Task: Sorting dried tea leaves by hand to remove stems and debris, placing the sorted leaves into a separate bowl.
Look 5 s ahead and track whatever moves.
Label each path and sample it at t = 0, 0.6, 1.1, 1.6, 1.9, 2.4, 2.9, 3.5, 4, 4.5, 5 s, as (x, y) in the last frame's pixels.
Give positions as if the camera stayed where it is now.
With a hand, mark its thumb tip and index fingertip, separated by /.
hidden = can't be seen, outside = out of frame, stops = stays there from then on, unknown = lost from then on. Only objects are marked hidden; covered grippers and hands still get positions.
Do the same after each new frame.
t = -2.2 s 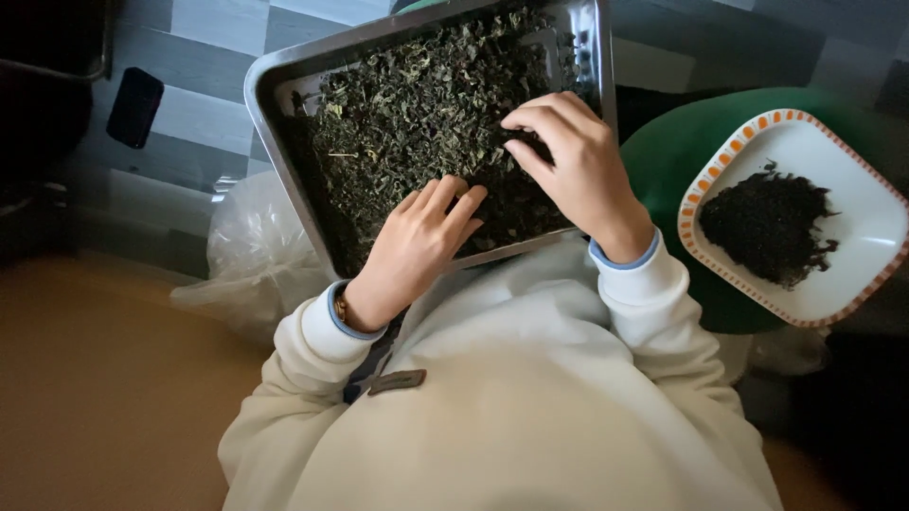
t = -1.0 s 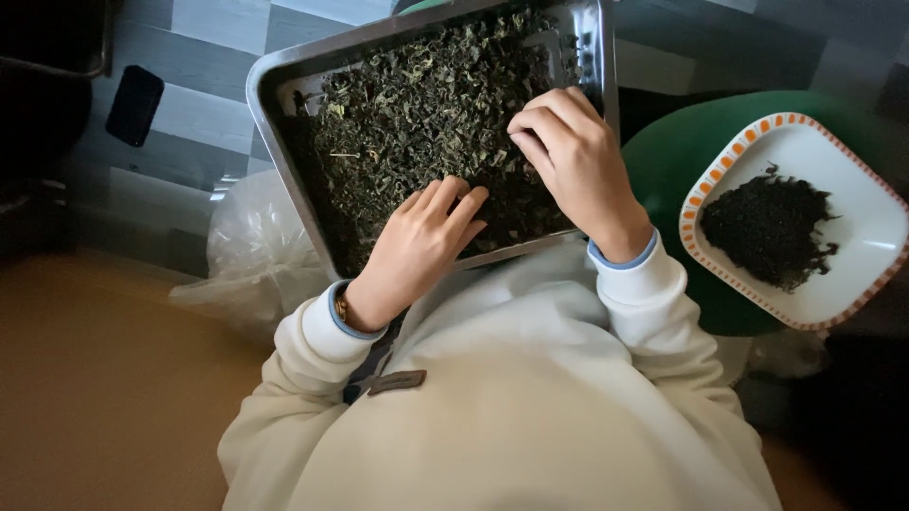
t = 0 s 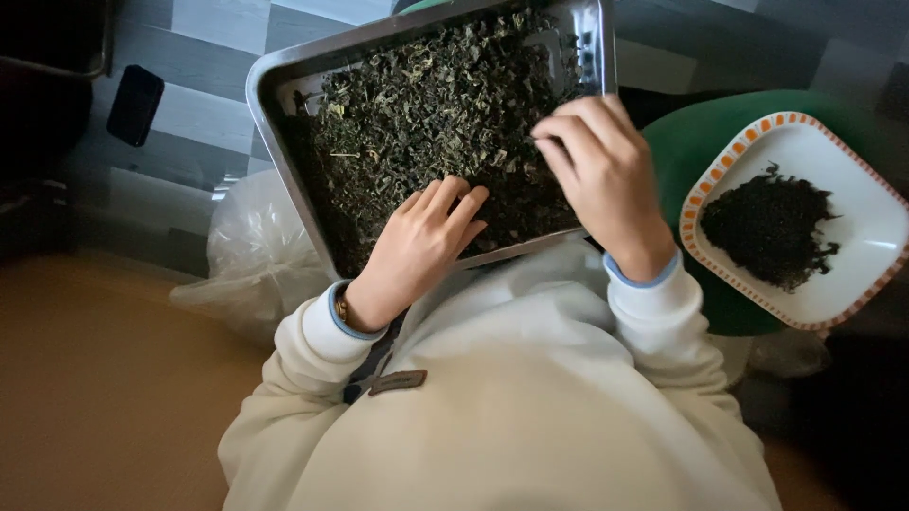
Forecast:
small dried tea leaf piece: hidden hidden hidden hidden (519, 168) (551, 193) hidden hidden hidden hidden hidden
left hand: (480, 220)/(480, 195) (474, 215)/(477, 201) (470, 205)/(479, 205) (463, 202)/(481, 205) (462, 200)/(479, 202) (481, 203)/(471, 198) (483, 168)/(484, 158) (466, 151)/(489, 156) (452, 169)/(452, 164) (452, 185)/(455, 177) (494, 195)/(493, 198)
right hand: (538, 132)/(544, 134) (822, 218)/(818, 216) (517, 174)/(527, 163) (518, 165)/(524, 163) (522, 164)/(529, 165) (565, 191)/(570, 189) unknown

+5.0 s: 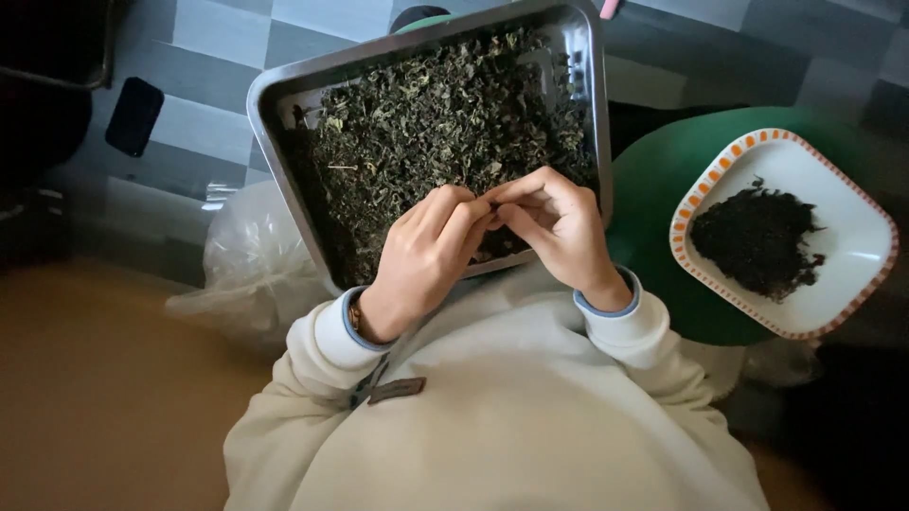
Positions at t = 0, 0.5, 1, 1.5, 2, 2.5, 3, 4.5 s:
left hand: (485, 206)/(485, 209) (494, 209)/(490, 205) (502, 241)/(491, 232) (466, 217)/(463, 183) (457, 224)/(458, 200) (468, 231)/(467, 209) (473, 233)/(466, 210) (419, 150)/(401, 134)
right hand: (502, 205)/(501, 200) (509, 187)/(482, 190) (794, 211)/(758, 235) (610, 165)/(601, 163) (467, 111)/(455, 102) (472, 114)/(462, 105) (467, 113)/(468, 110) (772, 219)/(764, 217)

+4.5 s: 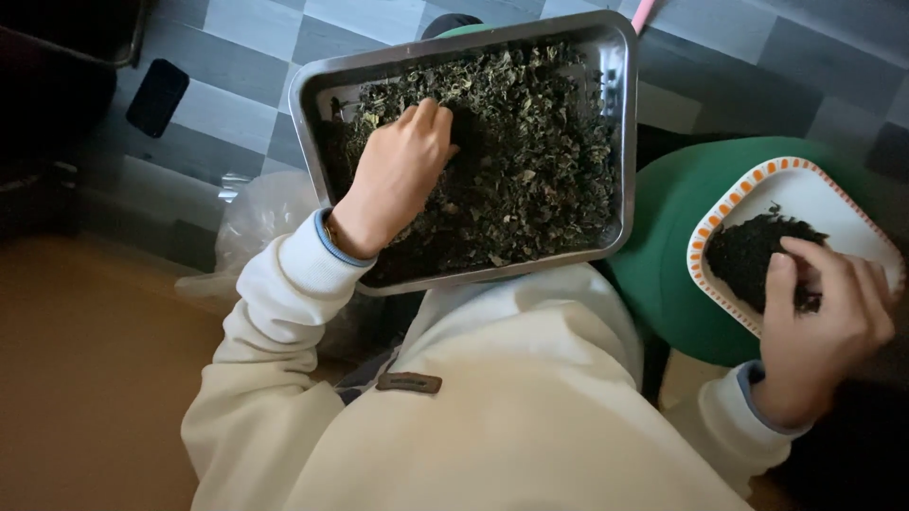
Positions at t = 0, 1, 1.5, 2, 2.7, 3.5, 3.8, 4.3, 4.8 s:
left hand: (450, 152)/(437, 135) (496, 241)/(498, 207) (497, 248)/(497, 210) (421, 150)/(421, 133) (431, 149)/(441, 149) (394, 174)/(439, 154) (393, 174)/(437, 156) (412, 173)/(441, 158) (411, 173)/(438, 157)
right hand: (793, 245)/(785, 242) (507, 144)/(511, 133) (516, 139)/(516, 136) (531, 164)/(530, 162) (554, 171)/(549, 172) (843, 269)/(843, 262) (813, 254)/(811, 250) (745, 243)/(746, 241) (653, 264)/(650, 263)

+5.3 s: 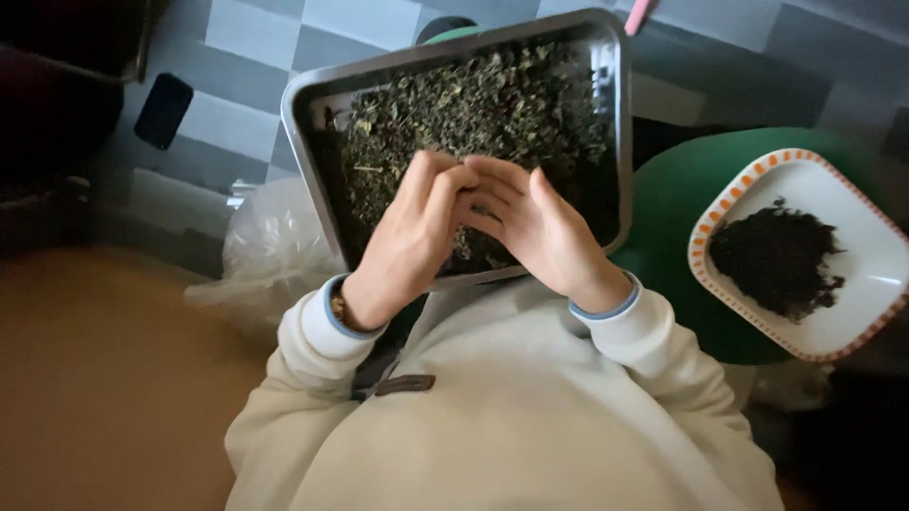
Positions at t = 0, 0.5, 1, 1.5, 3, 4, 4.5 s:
small clump of dark tea leaves: hidden (482, 172) (542, 170) (508, 190) hidden hidden hidden
left hand: (465, 190)/(476, 174) (468, 190)/(457, 173) (489, 209)/(472, 206) (484, 197)/(493, 198) (429, 196)/(418, 193) (441, 216)/(435, 191) (466, 214)/(446, 150)
right hand: (534, 173)/(466, 163) (549, 142)/(466, 142) (617, 151)/(531, 136) (568, 168)/(490, 157) (723, 202)/(718, 196) (569, 149)/(556, 128) (541, 166)/(518, 125)

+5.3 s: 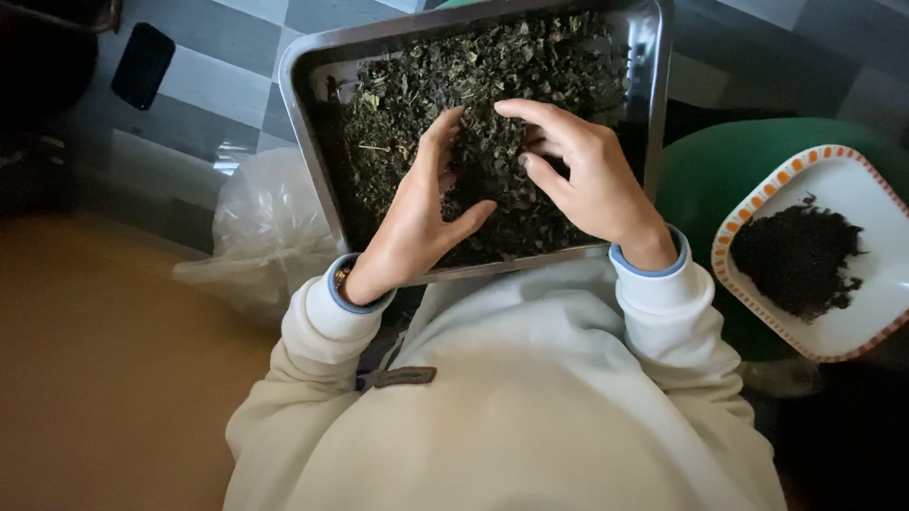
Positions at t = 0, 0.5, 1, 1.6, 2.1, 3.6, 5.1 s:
left hand: (493, 203)/(460, 110) (488, 196)/(467, 116) (483, 186)/(483, 134) (478, 187)/(485, 137) (477, 184)/(484, 126) (482, 175)/(484, 153) (467, 178)/(472, 152)
right hand: (526, 155)/(503, 104) (558, 149)/(534, 113) (524, 161)/(533, 158) (506, 170)/(503, 156) (502, 174)/(503, 166) (505, 173)/(501, 168) (838, 255)/(840, 252)

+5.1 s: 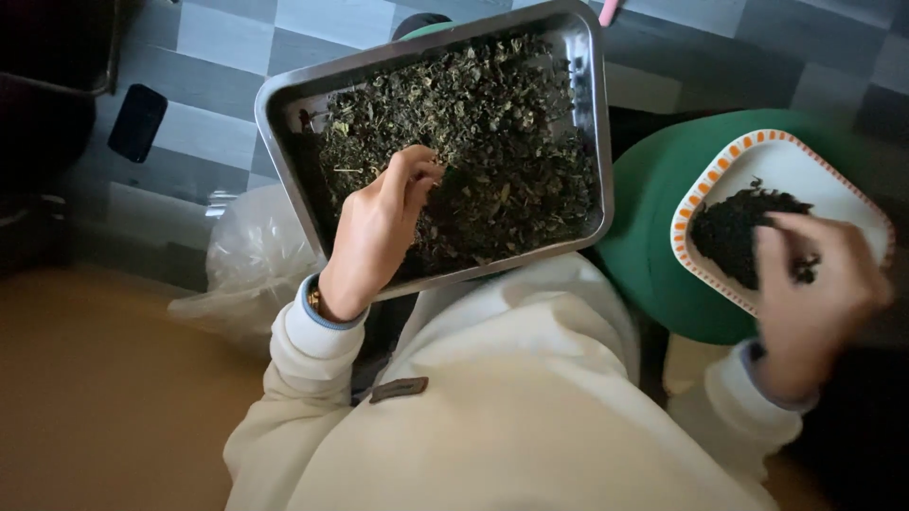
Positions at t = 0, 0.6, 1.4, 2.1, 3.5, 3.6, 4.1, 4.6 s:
dried tea leaf with stem: hidden hidden hidden hidden (424, 196) (427, 196) (450, 191) hidden
left hand: (427, 182)/(427, 156) (424, 190)/(406, 200) (415, 214)/(410, 196) (416, 217)/(416, 202) (422, 191)/(425, 179) (421, 189)/(427, 185) (437, 188)/(441, 187) (468, 208)/(464, 203)
right hand: (772, 221)/(772, 217) (733, 212)/(736, 206) (639, 213)/(644, 206) (618, 217)/(624, 208) (424, 185)/(418, 184) (427, 184)/(423, 183) (464, 184)/(461, 186) (752, 219)/(748, 221)

